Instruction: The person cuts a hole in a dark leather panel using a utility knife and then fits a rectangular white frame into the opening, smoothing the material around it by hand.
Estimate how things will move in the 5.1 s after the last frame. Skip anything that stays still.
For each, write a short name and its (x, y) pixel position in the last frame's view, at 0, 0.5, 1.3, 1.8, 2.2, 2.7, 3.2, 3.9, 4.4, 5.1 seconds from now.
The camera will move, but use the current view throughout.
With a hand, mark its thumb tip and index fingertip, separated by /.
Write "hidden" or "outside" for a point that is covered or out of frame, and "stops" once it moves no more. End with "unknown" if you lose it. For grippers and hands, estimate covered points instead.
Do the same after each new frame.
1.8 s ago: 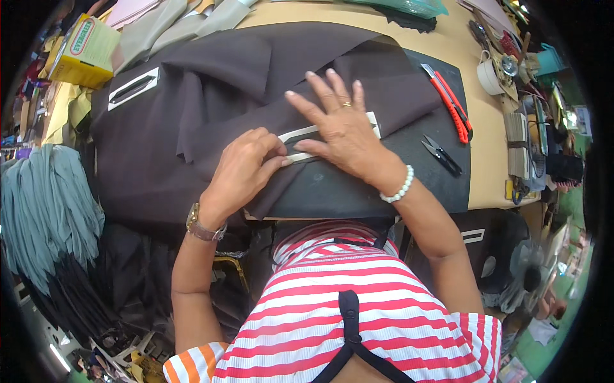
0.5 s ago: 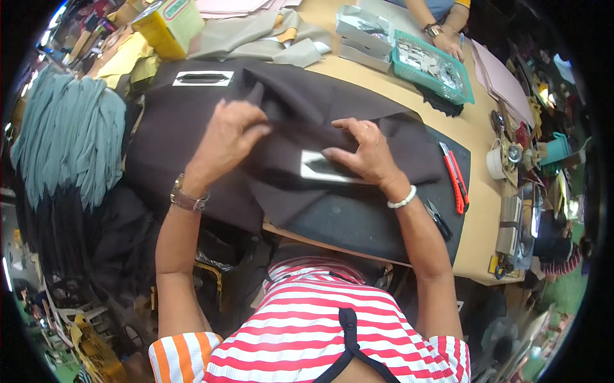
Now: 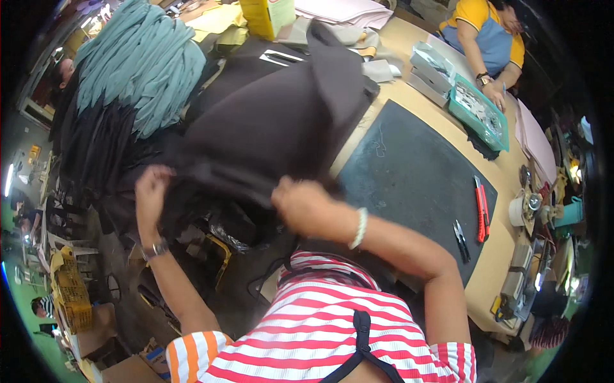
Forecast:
dark brown panel with white rectangular frame: (269, 129) (170, 236) (280, 97) (279, 98) (282, 115) (284, 119) stops
wooden-handled hammer: hidden (317, 93) hidden hidden (365, 84) (379, 95) (348, 104) (359, 99) stops
left hand: (157, 181)/(165, 175) (95, 127)/(91, 121) (243, 37)/(243, 33) (274, 41)/(269, 33) (314, 72)/(302, 62) (328, 78)/(309, 64) (328, 77)/(310, 62) (303, 68)/(290, 55) (304, 68)/(289, 55) (308, 68)/(293, 49)
right hand: (286, 213)/(283, 203) (194, 260)/(190, 232) (354, 86)/(361, 72) (354, 87)/(369, 76) (371, 100)/(372, 78) (410, 86)/(411, 57) (373, 101)/(386, 77) (449, 333)/(453, 341) (437, 330)/(442, 338) (467, 351)/(475, 349)

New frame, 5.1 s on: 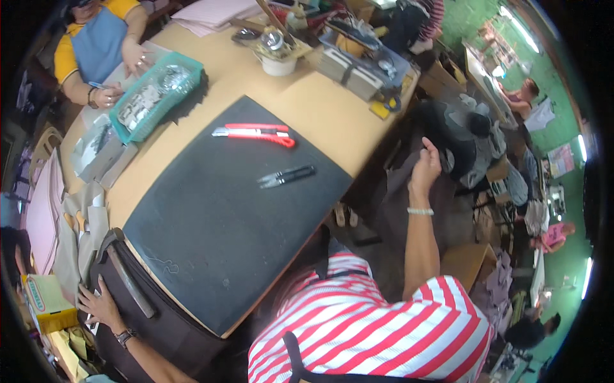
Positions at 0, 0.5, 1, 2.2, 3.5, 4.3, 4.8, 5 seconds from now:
dark brown panel with white rectangular frame: (408, 196) (283, 174) (240, 228) (201, 262) (206, 272) stops
red utility knife: (254, 135) (254, 135) (254, 135) (254, 135) (254, 135) (197, 214) (196, 216) (190, 214)
left hand: (99, 280)/(82, 288) (207, 235)/(170, 209) (146, 278)/(122, 247) (101, 211)/(89, 201) (218, 232)/(179, 212) (212, 222)/(154, 211) unknown
right hand: (422, 150)/(422, 139) (180, 175)/(166, 162) (163, 259)/(123, 204) (261, 202)/(253, 183) (277, 149)/(275, 127) (223, 210)/(192, 202) (222, 211)/(192, 205) (217, 207)/(188, 205)

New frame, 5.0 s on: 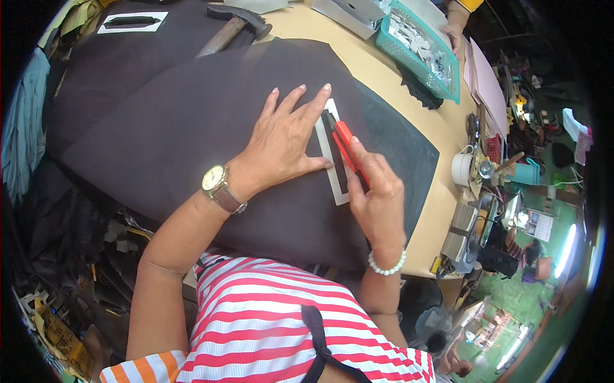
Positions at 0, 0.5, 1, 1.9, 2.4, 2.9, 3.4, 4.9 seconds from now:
dark brown panel with white rectangular frame: (230, 148) (230, 148) (230, 148) (230, 148) (240, 142) (243, 155) (251, 173) (268, 181)
red utility knife: (347, 146) (347, 128) (356, 166) (419, 178) stops
black thread snips: (372, 236) (372, 236) (372, 236) (372, 236) (372, 236) (378, 225) (387, 209) (362, 175)
left hand: (327, 162)/(328, 86) (329, 160)/(325, 85) (330, 160)/(325, 85) (253, 80)/(223, 33) (207, 65)/(205, 55) (255, 87)/(260, 91) (309, 130)/(307, 109) (344, 149)/(345, 138)
right hand: (355, 172)/(353, 139) (365, 146)/(354, 122) (371, 188)/(365, 159) (417, 183)/(421, 176) (378, 232)/(392, 213) (379, 229)/(385, 220) (392, 189)/(387, 175) (364, 169)/(367, 161)

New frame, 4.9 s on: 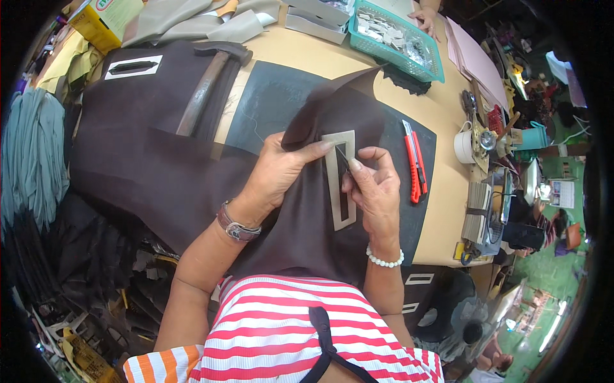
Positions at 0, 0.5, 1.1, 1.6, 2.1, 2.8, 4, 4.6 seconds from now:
dark brown panel with white rectangular frame: (278, 191) (279, 195) (281, 197) (283, 194) (272, 200) (253, 165) (243, 168) (246, 184)
black thread snips: (349, 165) (348, 180) (355, 177) (393, 206) (377, 188) (361, 208) (405, 204) (365, 192)
left hand: (328, 144)/(330, 136) (325, 142)/(328, 137) (335, 153)/(337, 155) (342, 151)/(346, 145) (341, 167)/(346, 154) (276, 123)/(255, 56) (348, 170)/(348, 152) (333, 146)/(334, 141)
right hand: (353, 160)/(358, 154) (354, 179)/(355, 177) (358, 175)/(364, 174) (364, 195)/(382, 175) (361, 172)/(364, 163) (343, 212)/(351, 202) (403, 196)/(390, 176) (368, 183)/(363, 181)

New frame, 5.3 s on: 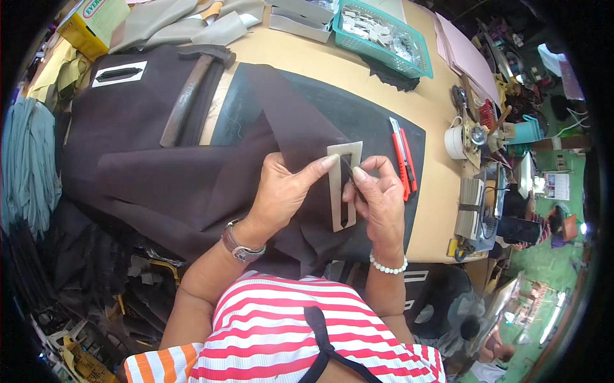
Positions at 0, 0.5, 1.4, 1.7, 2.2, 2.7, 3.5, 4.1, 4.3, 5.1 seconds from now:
dark brown panel with white rectangular frame: (240, 187) (241, 185) (244, 182) (241, 182) (242, 185) (235, 179) (235, 193) (242, 203) (242, 202) (233, 196)
black thread snips: (352, 172) (341, 186) (343, 179) (386, 214) (368, 195) (377, 183) (386, 209) stops
left hand: (330, 159)/(332, 156) (321, 150)/(323, 144) (323, 161)/(326, 154) (327, 163)/(330, 155) (330, 181)/(336, 169) (306, 159)/(311, 147) (237, 140)/(241, 129) (306, 203)/(310, 195) (300, 199)/(302, 194) (277, 186)/(276, 176)
right hand: (358, 168)/(361, 166) (351, 185)/(352, 188) (349, 180)/(357, 179) (354, 201)/(372, 180) (352, 181)/(352, 171) (368, 178)/(380, 167) (338, 213)/(342, 181) (327, 209)/(333, 192) (330, 213)/(330, 196) (307, 190)/(323, 155)

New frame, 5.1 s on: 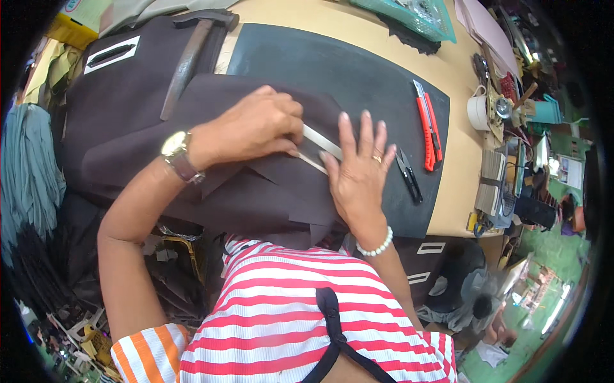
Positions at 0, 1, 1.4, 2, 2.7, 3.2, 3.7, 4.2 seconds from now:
dark brown panel with white rectangular frame: (245, 168) (221, 158) (192, 146) outside (310, 79) (317, 85) (321, 89) (320, 90)
left hand: (293, 153)/(291, 142) (262, 183)/(259, 131) (284, 156)/(255, 115) unknown
right hand: (325, 157)/(342, 118) (290, 159)/(302, 73) (170, 62)/(189, 54) unknown

